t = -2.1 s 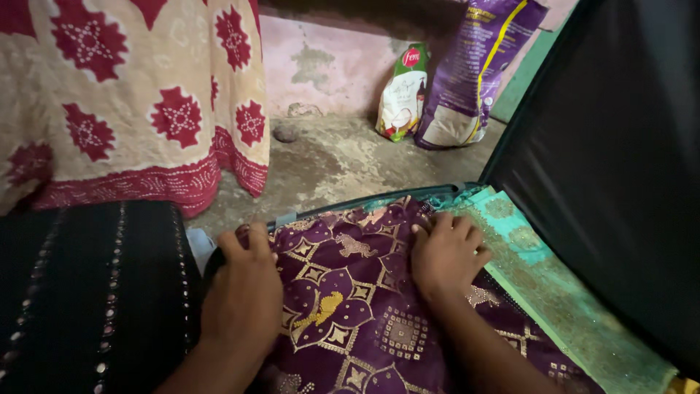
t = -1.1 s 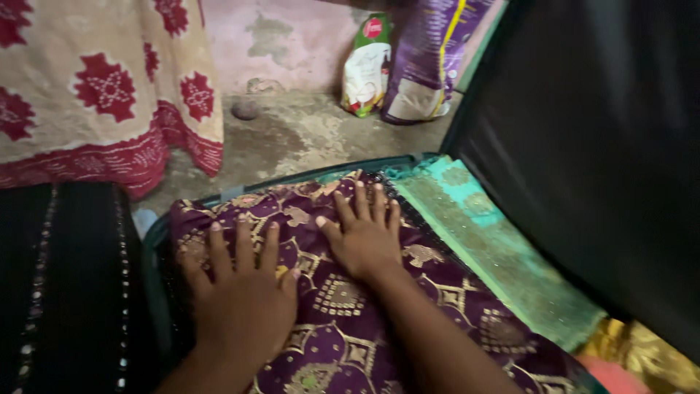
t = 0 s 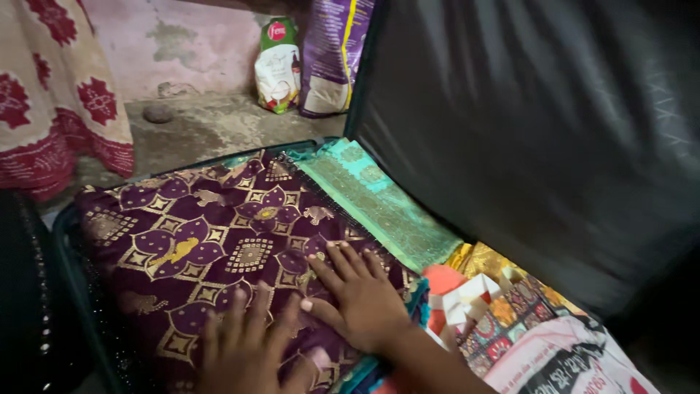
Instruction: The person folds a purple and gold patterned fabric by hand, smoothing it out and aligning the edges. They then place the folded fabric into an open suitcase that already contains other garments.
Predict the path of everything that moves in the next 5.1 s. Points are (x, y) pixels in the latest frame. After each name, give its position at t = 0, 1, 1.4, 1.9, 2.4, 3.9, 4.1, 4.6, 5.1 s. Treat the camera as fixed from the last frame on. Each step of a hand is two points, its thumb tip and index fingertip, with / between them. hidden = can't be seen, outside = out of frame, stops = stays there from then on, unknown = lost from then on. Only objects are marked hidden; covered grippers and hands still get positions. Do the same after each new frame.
purple and gold patterned fabric: (243, 255) (243, 255) (243, 255) (239, 252) (242, 253) (224, 257) (232, 259) stops
left hand: (315, 352)/(293, 292) (320, 351)/(320, 313) (298, 323)/(292, 292) (261, 296)/(246, 242) (165, 287)/(140, 236) (162, 246)/(105, 201) (173, 250)/(108, 212) (178, 237)/(123, 186) (185, 243)/(140, 186)
right hand: (306, 304)/(313, 253) (341, 297)/(360, 245) (333, 263)/(354, 231) (309, 265)/(337, 225) (308, 266)/(338, 227) (199, 190)/(219, 165) (200, 197)/(223, 173) (209, 195)/(226, 169) (225, 196)/(240, 168)

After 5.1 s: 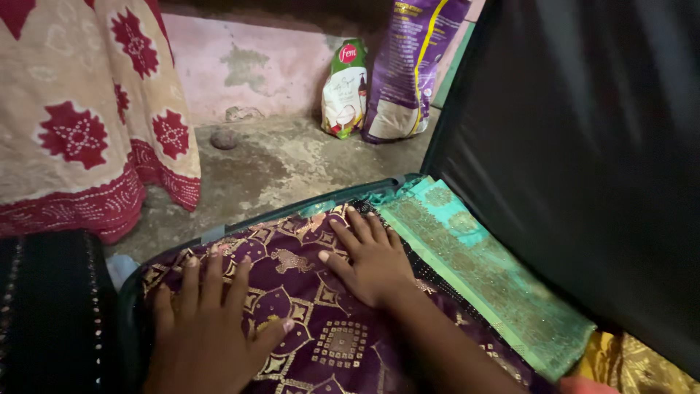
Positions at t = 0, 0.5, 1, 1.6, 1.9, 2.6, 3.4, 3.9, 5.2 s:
left hand: (282, 323)/(239, 255) (304, 317)/(250, 241) (283, 322)/(214, 260) outside/(218, 344) outside/(206, 347) (259, 390)/(209, 341) (228, 307)/(147, 273) (224, 332)/(174, 297) (150, 260)/(146, 259)
right hand: (324, 255)/(336, 217) (328, 262)/(340, 224) (341, 268)/(353, 225) (400, 300)/(425, 276) (403, 307)/(430, 279) (401, 291)/(425, 260) (337, 231)/(356, 203) (312, 238)/(320, 199) (153, 371)/(153, 296)

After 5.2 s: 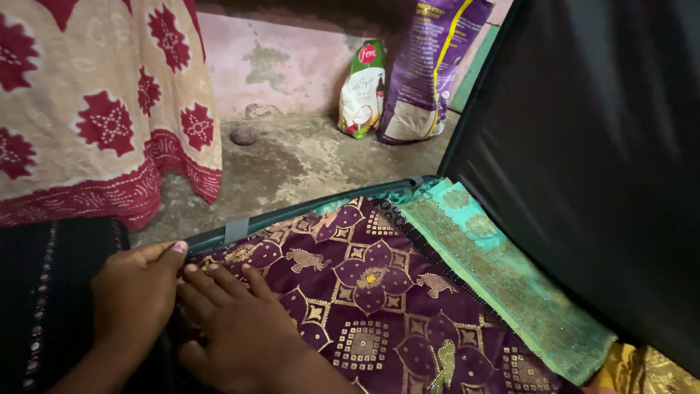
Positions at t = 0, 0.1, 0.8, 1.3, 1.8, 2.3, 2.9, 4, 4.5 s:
left hand: (181, 247)/(176, 247) (180, 246)/(175, 247) (235, 315)/(227, 269) (249, 304)/(237, 257) (320, 323)/(309, 272) (342, 370)/(338, 312) outside outside/(390, 368) outside/(384, 388)
right hand: (185, 351)/(184, 281) (186, 352)/(186, 283) (225, 355)/(247, 268) (318, 271)/(343, 228) (332, 256)/(350, 221) (356, 367)/(371, 305) (430, 328)/(471, 284) (448, 337)/(477, 295) (448, 359)/(477, 307)

